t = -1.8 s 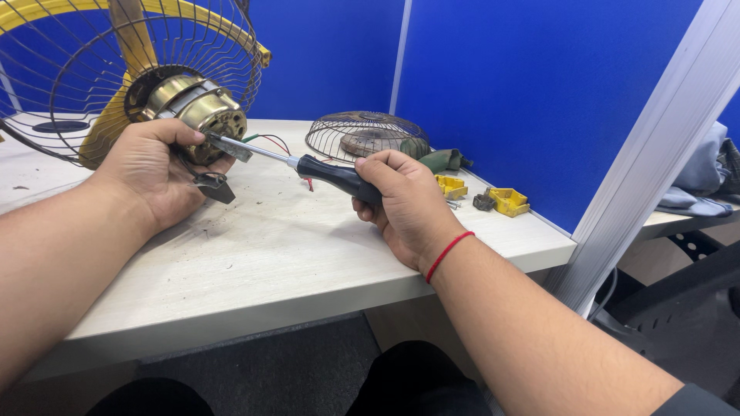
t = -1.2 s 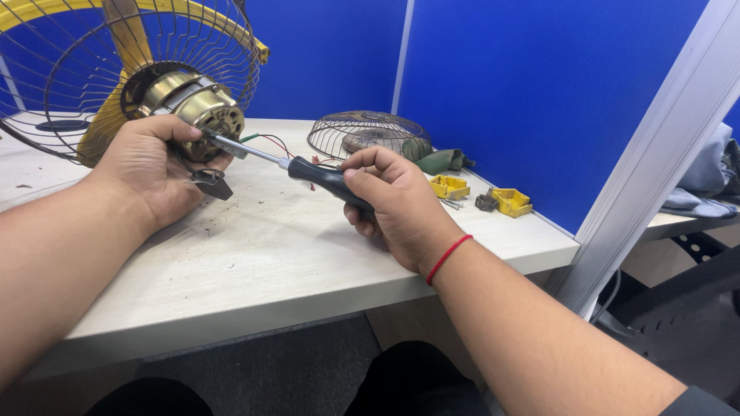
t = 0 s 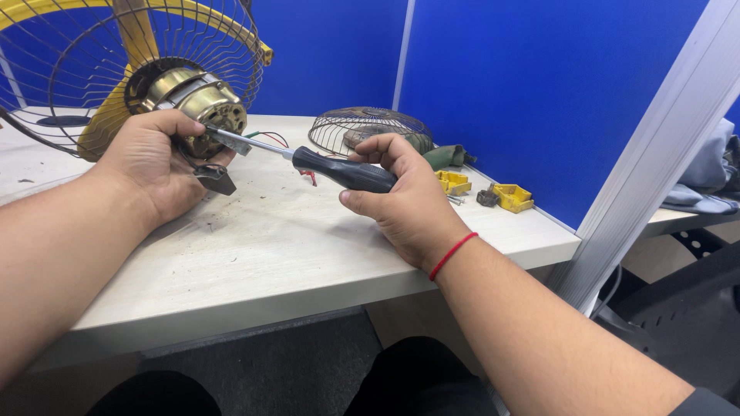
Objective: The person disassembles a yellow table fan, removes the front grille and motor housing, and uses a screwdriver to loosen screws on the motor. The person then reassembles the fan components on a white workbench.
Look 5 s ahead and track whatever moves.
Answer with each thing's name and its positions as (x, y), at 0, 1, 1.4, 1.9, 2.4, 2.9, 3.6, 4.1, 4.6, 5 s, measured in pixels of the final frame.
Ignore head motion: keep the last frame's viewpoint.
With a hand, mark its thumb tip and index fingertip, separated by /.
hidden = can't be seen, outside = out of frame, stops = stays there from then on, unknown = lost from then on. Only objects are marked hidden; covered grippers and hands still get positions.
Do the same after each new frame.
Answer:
black-handled screwdriver: (304, 159) (315, 160) (308, 166) (305, 163) (309, 170) (328, 207) (355, 193) stops
left hand: (199, 126)/(207, 108) (196, 124)/(201, 110) (195, 124)/(201, 110) (196, 124)/(201, 113) (182, 93)/(198, 95) (179, 94)/(194, 93) (202, 97)/(214, 101) (202, 99)/(221, 104) (204, 100)/(225, 107) (209, 104)/(223, 108)
right hand: (343, 193)/(352, 154) (337, 193)/(348, 153) (347, 172)/(340, 163) (352, 158)/(339, 166) (349, 153)/(340, 175) (356, 218)/(362, 204) (214, 148)/(230, 153) (217, 152)/(227, 149) (218, 157)/(228, 149) (222, 151)/(231, 157)

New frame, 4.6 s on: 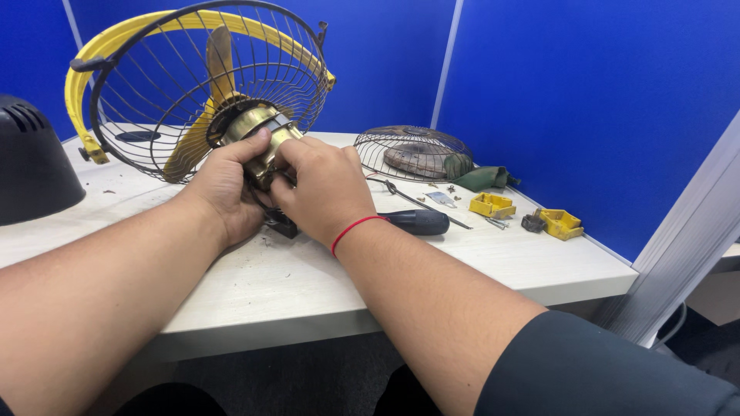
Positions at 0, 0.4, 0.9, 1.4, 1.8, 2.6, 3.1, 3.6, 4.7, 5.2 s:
left hand: (263, 129)/(280, 134) (267, 132)/(278, 135) (267, 133)/(280, 135) (268, 133)/(278, 135) (262, 131)/(271, 131) (258, 130)/(267, 129) (263, 129)/(270, 129) (262, 129)/(270, 129) (264, 129)/(270, 130) (255, 124)/(265, 124)
right hand: (273, 181)/(282, 173) (276, 175)/(283, 180) (282, 181)/(292, 180) (329, 167)/(339, 174) (424, 176)/(429, 187) (427, 174)/(427, 187) (474, 191)/(472, 199) (502, 172)/(491, 179) (499, 207)/(495, 215) (485, 229)/(487, 226)

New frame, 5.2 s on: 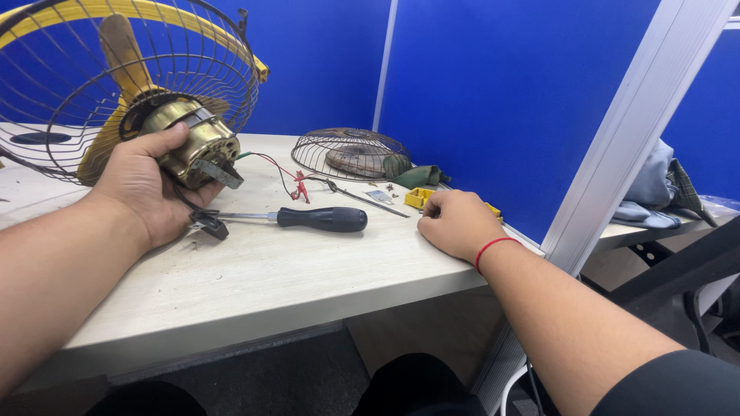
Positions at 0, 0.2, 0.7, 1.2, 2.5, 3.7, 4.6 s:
yellow table fan with brass motor: (160, 116) (144, 107) (118, 101) (126, 105) (126, 106) (128, 108) (126, 118)
black-handled screwdriver: (287, 217) (287, 217) (290, 217) (305, 190) (287, 194) stops
bent metal bracket: (221, 174) (204, 167) (157, 159) (165, 159) (165, 162) (170, 163) (171, 174)
left hand: (180, 122)/(192, 123) (141, 98)/(169, 109) (66, 86)/(149, 87) (83, 88)/(153, 91) (90, 90)/(155, 96) (95, 91)/(157, 99) (97, 99)/(158, 108)
right hand: (425, 222)/(427, 218) (419, 217)/(424, 199) (317, 230)/(321, 216) (325, 213)/(326, 206) (310, 221)/(313, 215) (320, 209)/(311, 214) (319, 215)/(310, 219)

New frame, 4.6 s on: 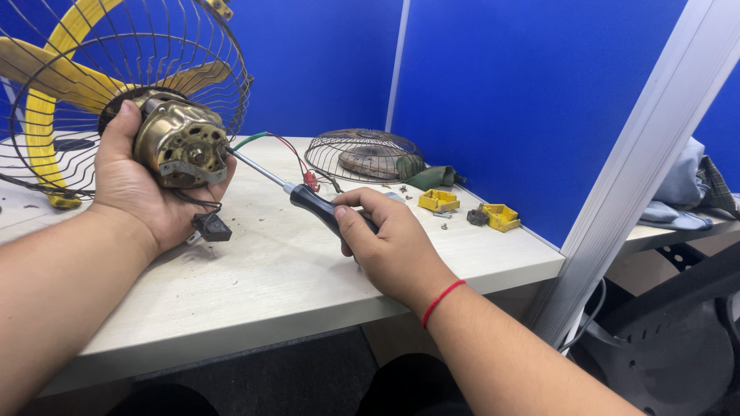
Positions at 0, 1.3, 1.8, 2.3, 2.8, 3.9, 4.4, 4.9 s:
yellow table fan with brass motor: (150, 118) hidden (152, 118) (157, 113) (159, 113) (161, 117) (159, 117) (165, 115)
black-handled screwdriver: (301, 195) (304, 194) (304, 191) (311, 188) (318, 186) (313, 189) (310, 188) (318, 189)
bent metal bracket: (193, 172) hidden (197, 170) (202, 170) (218, 185) (217, 187) (216, 188) (224, 187)
right hand: (336, 214)/(327, 217) (358, 194)/(331, 210) (326, 236)/(334, 201) (352, 215)/(366, 189) (346, 222)/(365, 179) (361, 200)/(361, 192) (360, 188)/(357, 192) (375, 182)/(360, 196)

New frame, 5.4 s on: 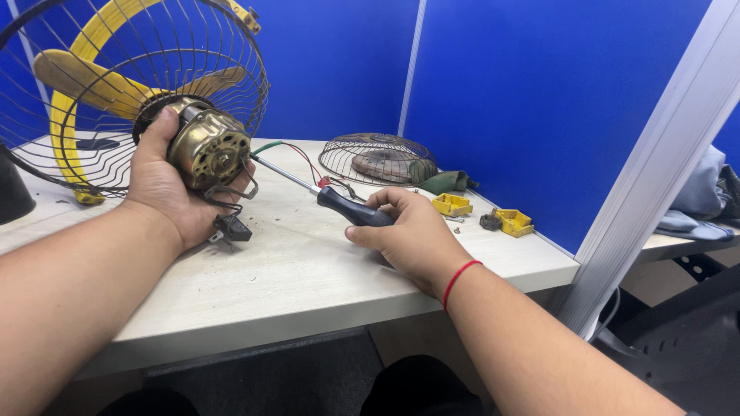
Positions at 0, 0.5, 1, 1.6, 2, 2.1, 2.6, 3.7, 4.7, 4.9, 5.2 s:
black-handled screwdriver: (327, 198) (331, 188) (324, 184) (337, 183) (335, 180) (337, 181) (336, 184) (334, 180) (337, 183) (320, 202) (321, 207)
bent metal bracket: (235, 192) (236, 193) (236, 187) (243, 189) (240, 189) (241, 189) (243, 189) (241, 189) (244, 198) (246, 205) (260, 203)
left hand: (164, 107)/(210, 119) (166, 107)/(209, 118) (161, 106)/(216, 121) (169, 107)/(214, 119) (171, 108)/(214, 118) (171, 108)/(214, 119) (172, 109)/(212, 120) (173, 109)/(208, 118) (180, 115)/(207, 124) (186, 119)/(216, 127) (180, 114)/(212, 123)
right hand: (348, 234)/(361, 213) (376, 219)/(387, 186) (385, 180)/(365, 191) (389, 179)/(382, 179) (377, 186)/(372, 182) (385, 173)/(374, 189) (387, 187)/(385, 183) (378, 208)/(388, 178) (377, 203)/(387, 179) (364, 198)/(370, 192) (368, 196)/(372, 194)

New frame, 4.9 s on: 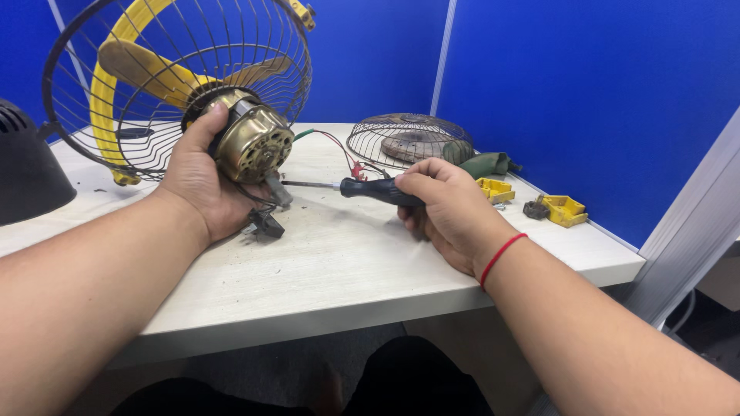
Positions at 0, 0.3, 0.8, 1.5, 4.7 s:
yellow table fan with brass motor: (224, 113) (222, 110) (217, 101) (159, 82) hidden
black-handled screwdriver: (351, 187) (353, 193) (350, 212) hidden (339, 205)
bent metal bracket: (277, 191) (292, 189) (292, 189) (282, 179) (494, 213)
left hand: (218, 104)/(247, 112) (212, 99)/(243, 108) (198, 87)/(237, 98) (124, 63)/(189, 74) unknown
right hand: (397, 183)/(404, 177) (401, 181)/(406, 179) (389, 237)/(393, 215) (288, 195)/(307, 188) (361, 221)/(365, 202)

